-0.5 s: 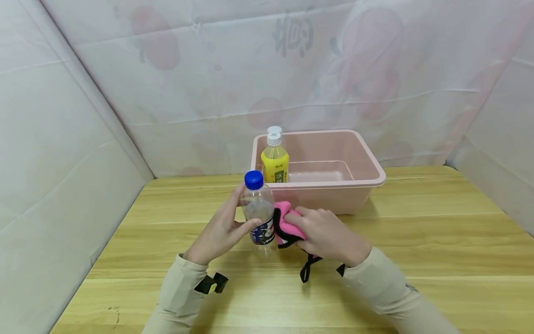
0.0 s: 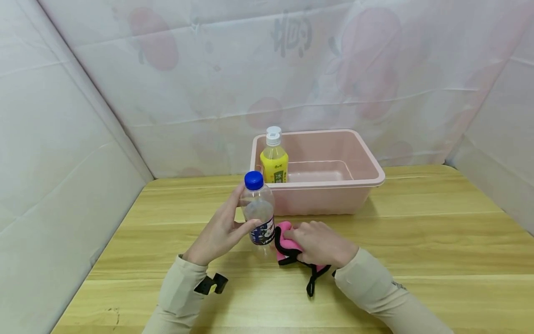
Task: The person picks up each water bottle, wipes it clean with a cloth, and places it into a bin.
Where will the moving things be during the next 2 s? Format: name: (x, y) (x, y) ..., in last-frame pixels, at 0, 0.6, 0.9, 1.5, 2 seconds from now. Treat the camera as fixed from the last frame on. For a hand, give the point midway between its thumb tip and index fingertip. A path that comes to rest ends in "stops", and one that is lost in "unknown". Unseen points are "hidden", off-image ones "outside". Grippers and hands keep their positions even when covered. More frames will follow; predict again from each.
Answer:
pink cloth with black trim: (294, 246) (288, 210) (286, 201) (286, 215) hidden
right hand: (303, 252) (296, 218) (295, 209) (293, 226) unknown

